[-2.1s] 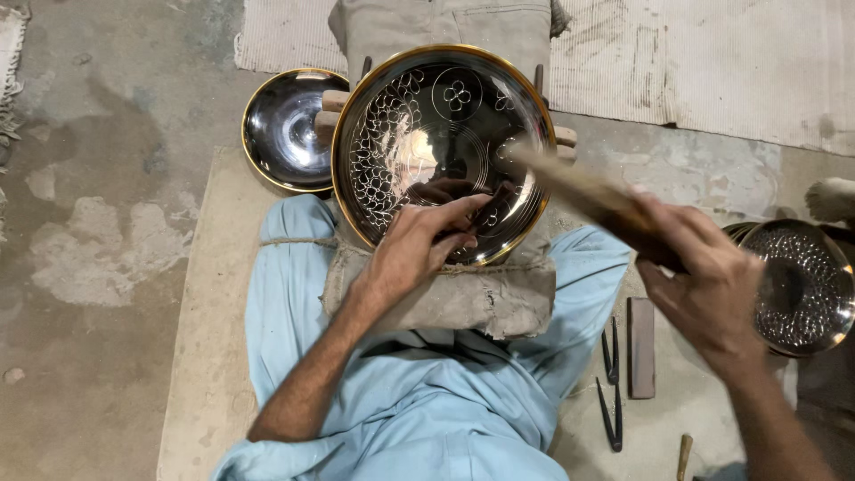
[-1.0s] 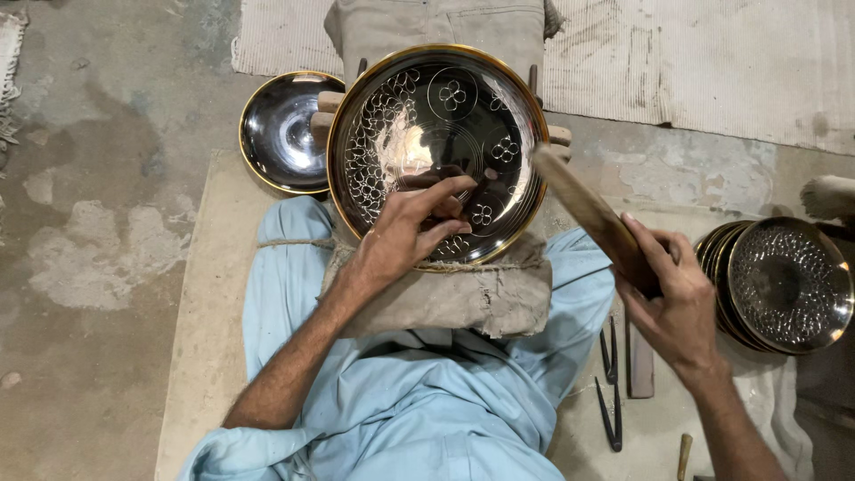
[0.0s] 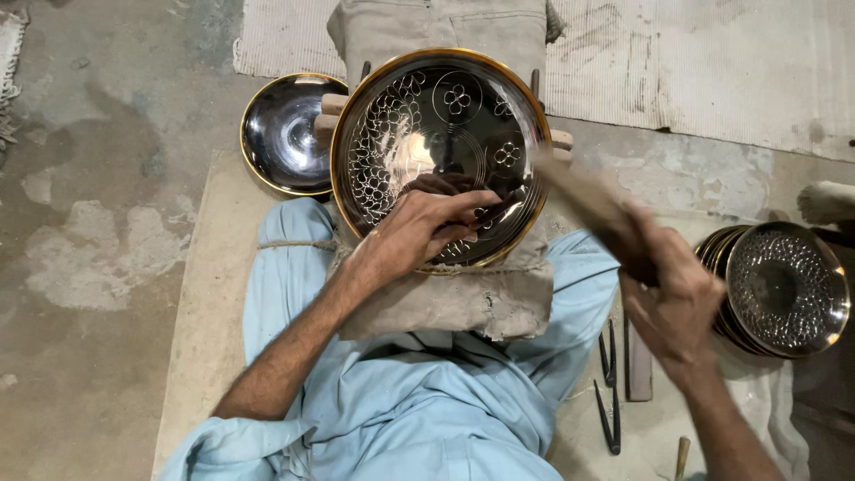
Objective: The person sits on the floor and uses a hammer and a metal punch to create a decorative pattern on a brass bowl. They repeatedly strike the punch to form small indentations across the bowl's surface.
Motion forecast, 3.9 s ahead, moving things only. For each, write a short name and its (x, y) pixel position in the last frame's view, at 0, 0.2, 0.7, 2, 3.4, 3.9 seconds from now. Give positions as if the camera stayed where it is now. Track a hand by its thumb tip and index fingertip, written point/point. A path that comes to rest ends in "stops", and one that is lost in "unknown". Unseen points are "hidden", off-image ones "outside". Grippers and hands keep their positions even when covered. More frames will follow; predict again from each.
wooden mallet stick: (598, 214) (580, 229) (604, 268) (608, 262) (576, 218) (592, 195)
dark metal punch: (492, 211) (496, 218) (505, 240) (505, 231) (479, 207) (441, 190)
left hand: (473, 237)/(496, 192) (470, 239)/(501, 197) (465, 242)/(507, 222) (467, 236)/(508, 211) (465, 233)/(486, 188) (462, 216)/(451, 174)
right hand: (625, 245)/(637, 203) (618, 279)/(626, 228) (604, 301)/(629, 267) (605, 284)/(632, 247) (619, 255)/(616, 210) (630, 260)/(634, 194)

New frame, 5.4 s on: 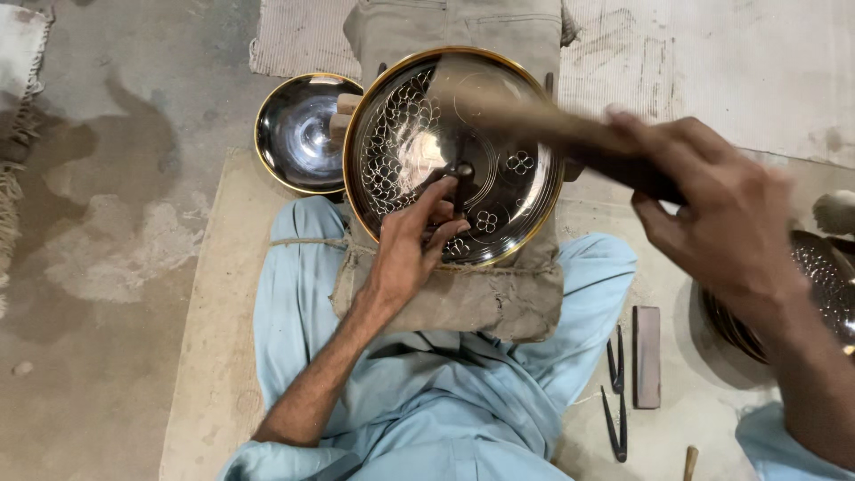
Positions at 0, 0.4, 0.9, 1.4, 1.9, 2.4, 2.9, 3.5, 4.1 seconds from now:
wooden mallet stick: (581, 140) (571, 158) (562, 150) (557, 136) (620, 184) (587, 215) (578, 244) (641, 227) (570, 183)
dark metal punch: (461, 190) (450, 187) (444, 187) (461, 183) (486, 193) (501, 203) (510, 236) (502, 219) (477, 192)
left hand: (462, 227)/(455, 180) (460, 221)/(445, 173) (461, 213)/(447, 174) (457, 219)/(455, 173) (470, 225)/(485, 180) (470, 228)/(505, 188) (475, 241)/(520, 222) (471, 233)/(507, 202) (462, 226)/(484, 178)
right hand: (643, 190)/(626, 124) (635, 202)/(608, 146) (615, 175)/(588, 124) (623, 192)/(607, 132) (620, 217)/(638, 156) (620, 273)/(629, 216) (606, 277)/(612, 245) (606, 257)/(629, 225) (631, 225)/(626, 180)

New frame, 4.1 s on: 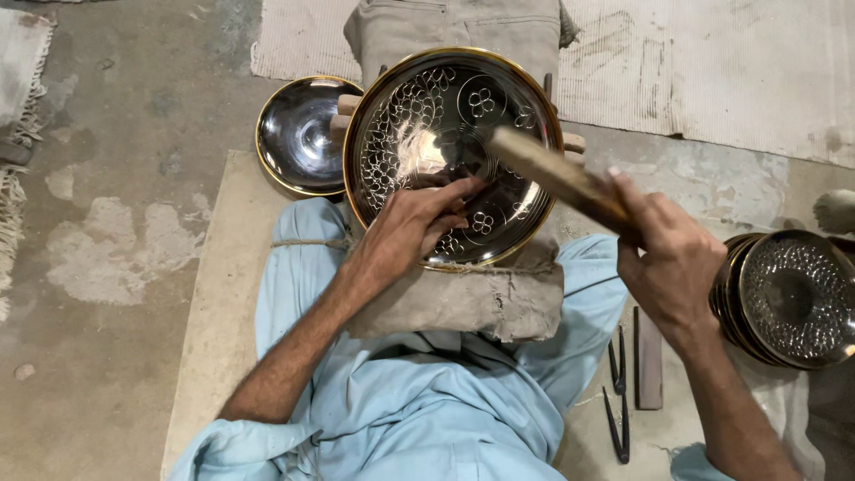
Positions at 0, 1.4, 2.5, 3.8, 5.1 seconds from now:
wooden mallet stick: (568, 183) (554, 158) (567, 156) (576, 214) (591, 230)
dark metal punch: (476, 191) (451, 176) (468, 177) (495, 204) (507, 216)
left hand: (461, 225)/(482, 176) (457, 206)/(449, 157) (467, 210)/(467, 164) (470, 228)/(504, 187) (472, 224)/(512, 202)
right hand: (629, 225)/(623, 180) (619, 206)/(601, 147) (632, 179)/(602, 135) (621, 247)/(626, 226) (604, 270)/(618, 248)

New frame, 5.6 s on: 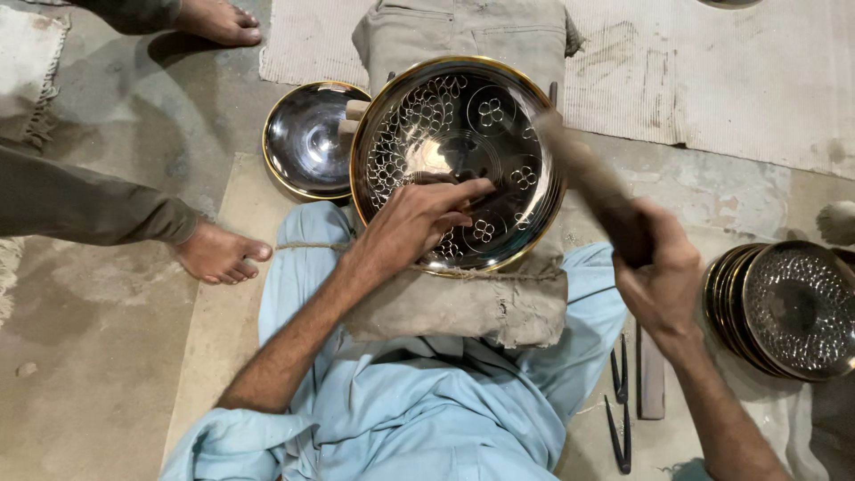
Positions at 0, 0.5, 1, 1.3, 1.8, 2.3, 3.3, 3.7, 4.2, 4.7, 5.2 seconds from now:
wooden mallet stick: (598, 190) (559, 161) (545, 157) (548, 159) (555, 148) (534, 135) (553, 148) (559, 198) (587, 215) (621, 276) (565, 205)
dark metal punch: (484, 199) (473, 182) (460, 188) (461, 193) (444, 181) (441, 172) (474, 176) (492, 196) (502, 210) (506, 231) (495, 200)
left hand: (465, 222)/(490, 180) (461, 218)/(471, 170) (457, 218)/(464, 174) (454, 226)/(457, 182) (453, 205)/(444, 161) (454, 196)/(439, 153) (463, 208)/(468, 159) (470, 223)/(499, 173) (472, 230)/(509, 198) (474, 229)/(513, 215) (469, 219)/(500, 185)
right hand: (625, 247)/(637, 205) (619, 206)/(606, 158) (606, 200)/(589, 157) (611, 205)/(599, 160) (616, 200)/(600, 141) (587, 152)/(548, 104) (616, 194)/(609, 158) (617, 247)/(616, 216) (593, 274)/(617, 233) (591, 272)/(609, 255) (610, 257)/(609, 236)

